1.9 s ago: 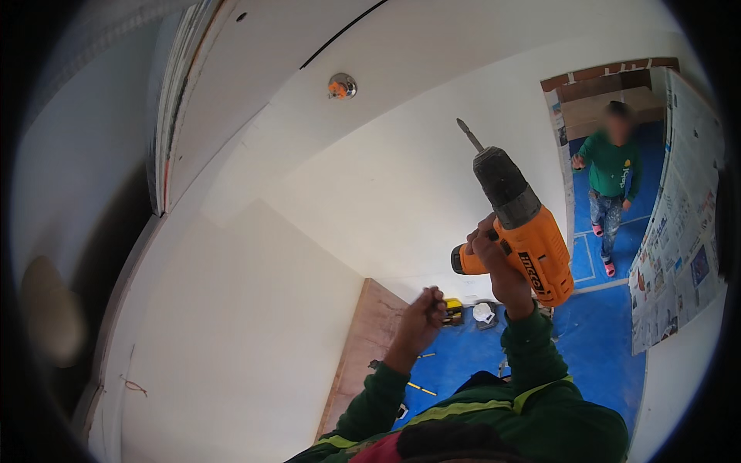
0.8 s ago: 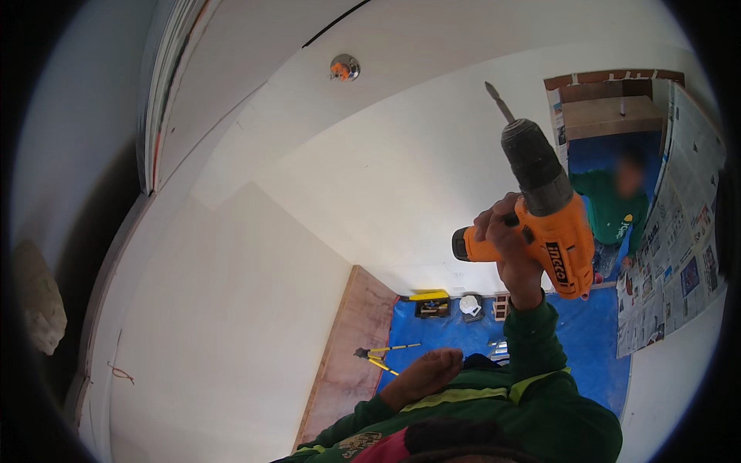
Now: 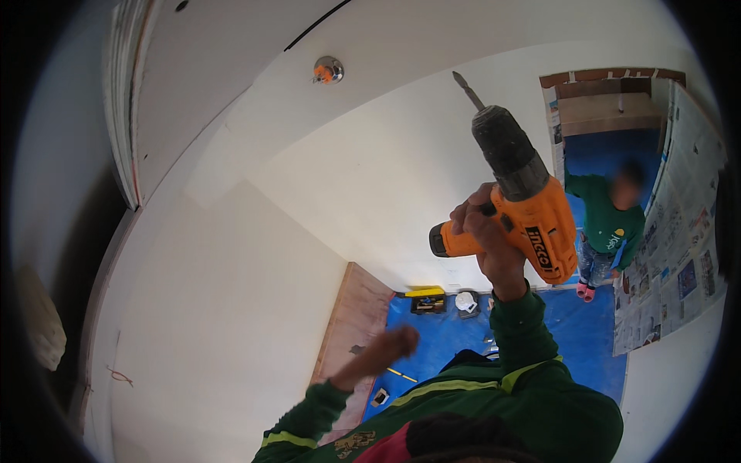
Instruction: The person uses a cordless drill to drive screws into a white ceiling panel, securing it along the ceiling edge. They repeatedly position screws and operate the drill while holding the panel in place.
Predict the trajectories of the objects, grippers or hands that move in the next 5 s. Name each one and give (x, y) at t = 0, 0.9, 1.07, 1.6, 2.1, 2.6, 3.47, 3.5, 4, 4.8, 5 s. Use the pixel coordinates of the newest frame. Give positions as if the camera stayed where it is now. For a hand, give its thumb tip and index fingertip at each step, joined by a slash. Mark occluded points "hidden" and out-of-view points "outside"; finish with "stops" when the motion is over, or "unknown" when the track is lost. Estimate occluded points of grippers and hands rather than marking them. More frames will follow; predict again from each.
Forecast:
orange cordless drill: (531, 214) (472, 119) (470, 115) (452, 107) (435, 60) (431, 58) (434, 58) stops
left hand: (407, 334)/(413, 343) (378, 17)/(394, 25) (381, 15)/(394, 23) (381, 7)/(392, 16) outside outside outside outside (78, 217)/(39, 234) (115, 157)/(89, 160) (115, 156)/(88, 158)
right hand: (468, 216)/(475, 196) (424, 135)/(431, 112) (425, 131)/(431, 110) (410, 119)/(415, 104) (395, 70)/(400, 55) (392, 66)/(394, 53) (397, 66)/(400, 54) (397, 66)/(400, 54) (395, 60)/(398, 63) stops

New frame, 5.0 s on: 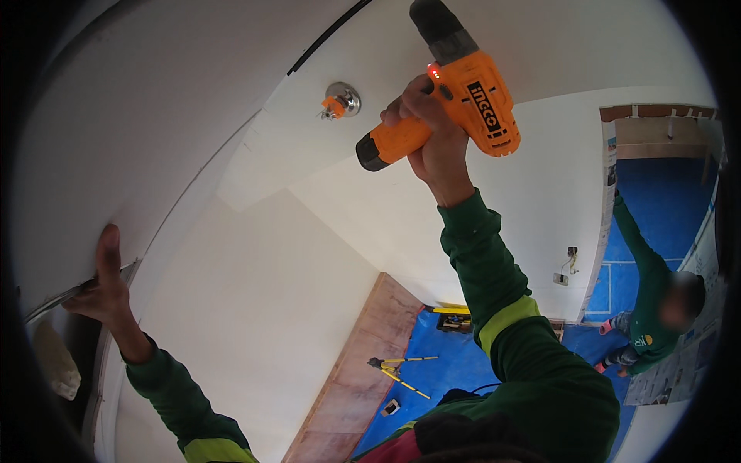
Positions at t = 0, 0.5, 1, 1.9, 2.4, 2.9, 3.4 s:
left hand: (100, 229)/(78, 229) (95, 236)/(74, 236) (91, 243)/(75, 245) (89, 249)/(65, 249) (89, 252)/(67, 253) (91, 256)/(57, 258) (90, 250)/(55, 253)

